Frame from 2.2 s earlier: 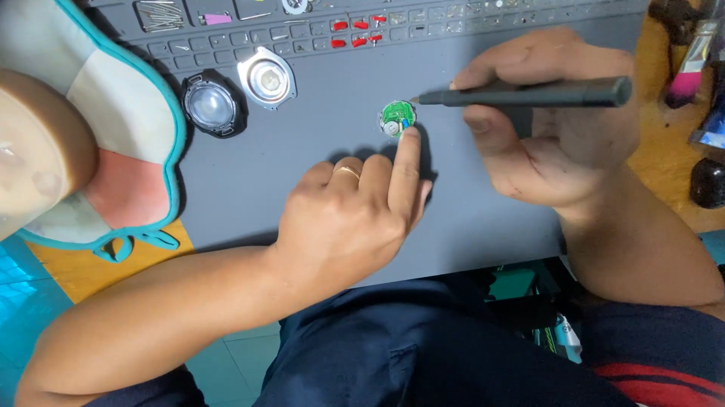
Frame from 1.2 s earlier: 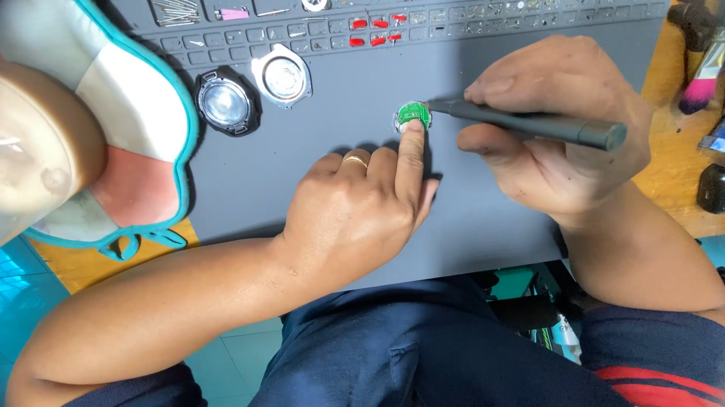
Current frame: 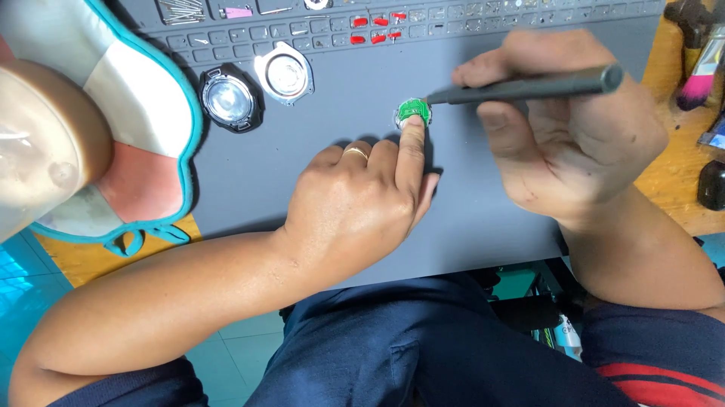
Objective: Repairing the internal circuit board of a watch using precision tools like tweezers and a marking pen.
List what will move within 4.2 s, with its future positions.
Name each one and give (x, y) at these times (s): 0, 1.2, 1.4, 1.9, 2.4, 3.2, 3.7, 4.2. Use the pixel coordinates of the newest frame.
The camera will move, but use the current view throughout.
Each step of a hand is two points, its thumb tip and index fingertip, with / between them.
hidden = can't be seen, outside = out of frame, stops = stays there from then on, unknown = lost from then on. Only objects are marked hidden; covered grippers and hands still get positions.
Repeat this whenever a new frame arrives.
black precision screwdriver: (524, 88) (528, 108) (533, 95) (540, 88) (541, 78) (549, 61) (552, 62) (568, 47)
right hand: (487, 99)/(512, 50) (477, 124)/(526, 30) (493, 123)/(538, 23) (489, 108)/(524, 27) (502, 105)/(531, 21) (492, 87)/(543, 9) (484, 88)/(540, 20) (519, 58)/(524, 48)

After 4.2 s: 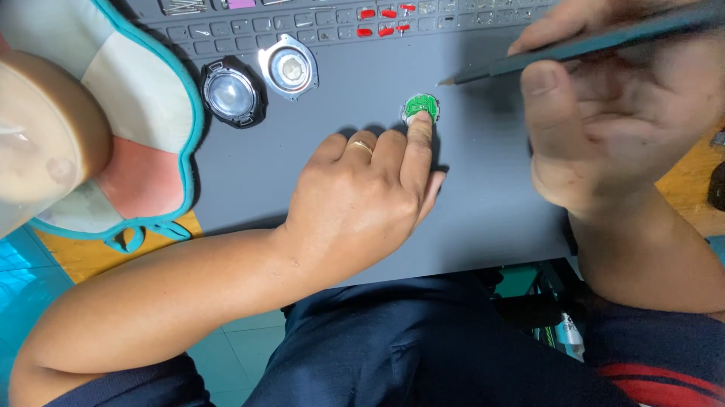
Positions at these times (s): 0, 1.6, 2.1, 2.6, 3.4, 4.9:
black precision screwdriver: (583, 45) hidden hidden (625, 55) (574, 90) (524, 146)
left hand: (439, 168)/(421, 119) (492, 90)/(482, 6) (496, 87)/(478, 14) (436, 144)/(435, 61) (420, 139)/(401, 122) (421, 140)/(397, 120)

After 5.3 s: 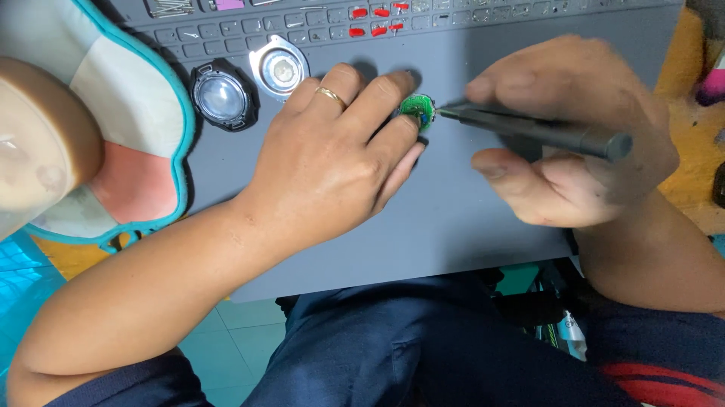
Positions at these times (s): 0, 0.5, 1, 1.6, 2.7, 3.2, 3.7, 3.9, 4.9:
black precision screwdriver: (532, 129) (542, 135) (544, 119) (547, 89) (553, 93) (552, 81) (562, 75) (554, 85) (558, 83)
left hand: (419, 138)/(395, 124) (419, 128)/(409, 114) (428, 133)/(394, 128) (429, 137)/(416, 105) (422, 135)/(418, 101) (422, 135)/(415, 105) stops
right hand: (473, 157)/(507, 84) (478, 146)/(507, 81) (486, 141)/(517, 83) (514, 109)/(544, 36) (495, 111)/(536, 47) (502, 103)/(555, 30) (500, 112)/(551, 16) (489, 103)/(525, 52) (496, 100)/(545, 37)

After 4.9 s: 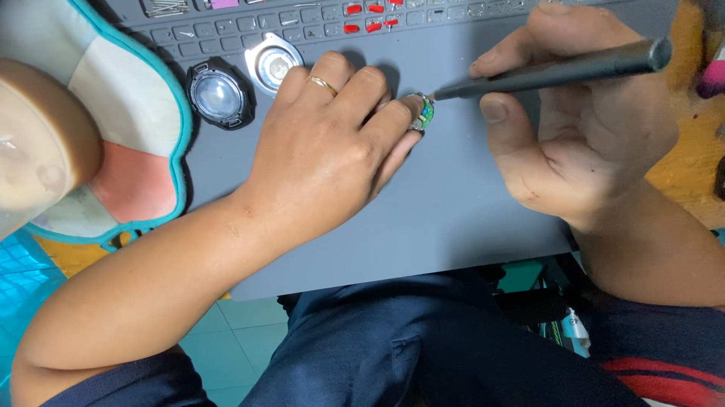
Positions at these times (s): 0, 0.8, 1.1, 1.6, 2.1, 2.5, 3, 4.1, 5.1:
black precision screwdriver: (551, 74) (532, 101) (533, 89) (534, 100) (566, 83) (600, 67) (594, 64) (550, 81) (514, 105)
round green watch circuit module: (420, 112) (419, 112) (419, 113) (419, 113) (418, 115) (420, 119) hidden hidden (399, 115)
left hand: (416, 127)/(406, 101) (415, 129)/(404, 103) (415, 128)/(404, 102) (415, 129)/(404, 100) (415, 132)/(399, 106) (432, 149)/(426, 87) (423, 119)/(405, 111) (380, 123)/(390, 133) (380, 134)/(382, 144)
right hand: (490, 93)/(537, 27) (478, 105)/(515, 49) (483, 106)/(517, 46) (470, 118)/(514, 54) (496, 94)/(542, 29) (529, 88)/(565, 27) (532, 81)/(546, 47) (483, 105)/(522, 60) (447, 122)/(447, 99)

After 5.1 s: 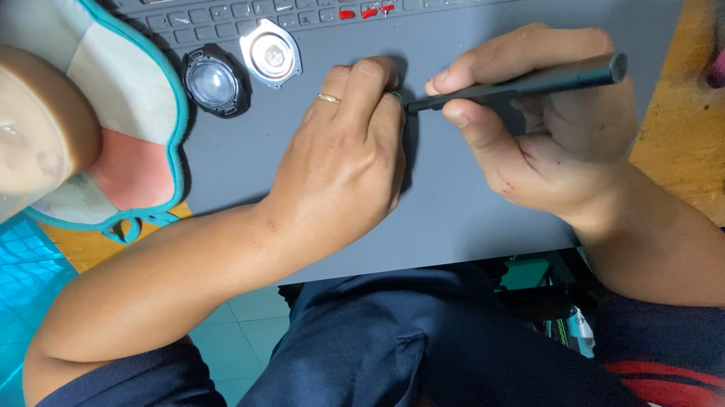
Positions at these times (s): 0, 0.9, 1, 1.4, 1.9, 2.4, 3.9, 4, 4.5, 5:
black precision screwdriver: (515, 87) (523, 77) (522, 77) (517, 85) (508, 98) (515, 107) (493, 121) (485, 138) (508, 93) (521, 92)
round green watch circuit module: (399, 99) (395, 100) (394, 100) (392, 104) (390, 108) (388, 112) (390, 107) (390, 108) (394, 100) (394, 100)
left hand: (379, 120)/(381, 130) (383, 113)/(374, 123) (381, 110)/(368, 138) (375, 108)/(373, 133) (371, 110)/(369, 131) (358, 117)/(409, 60) (360, 109)/(407, 66) (369, 108)/(405, 67) (379, 108)/(412, 50) (366, 104)/(411, 42)
right hand: (445, 105)/(447, 82) (446, 92)/(465, 69) (447, 96)/(464, 67) (440, 101)/(465, 73) (435, 110)/(456, 79) (445, 123)/(475, 83) (440, 131)/(454, 67) (425, 140)/(439, 102) (455, 108)/(495, 39) (465, 100)/(507, 31)

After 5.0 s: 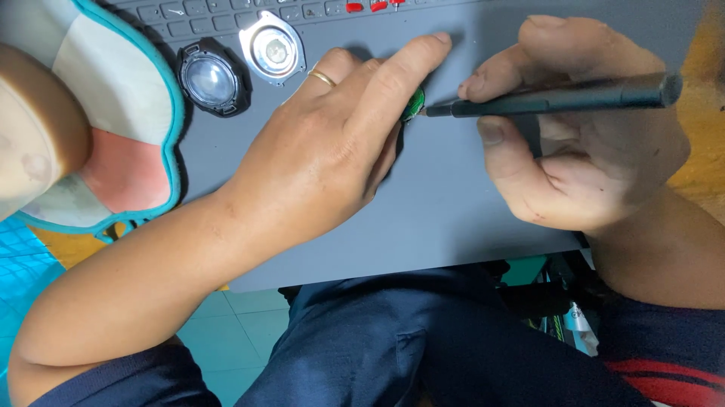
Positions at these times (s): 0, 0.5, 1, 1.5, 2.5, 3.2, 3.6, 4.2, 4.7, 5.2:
black precision screwdriver: (551, 99) (549, 112) (545, 123) (601, 107) (429, 121) (433, 115) (437, 112) (434, 116) (436, 117) (447, 106)
round green watch circuit module: (413, 105) (415, 104) (416, 103) (413, 102) (400, 110) (403, 111) (404, 108) (401, 113) (403, 115) (411, 101)
left hand: (384, 109)/(436, 45) (386, 112)/(437, 47) (389, 112)/(437, 45) (388, 118)/(435, 43) (378, 131)/(432, 43) (384, 132)/(435, 42) (382, 129)/(430, 47) (379, 138)/(433, 43) (381, 136)/(437, 46) (387, 125)/(435, 48)
right hand: (488, 105)/(541, 36) (478, 117)/(527, 46) (471, 129)/(538, 32) (543, 94)/(522, 107) (453, 112)/(458, 116) (444, 115)/(456, 107) (446, 116)/(452, 103) (444, 117)/(444, 109) (445, 117)/(444, 104) (456, 110)/(454, 96)

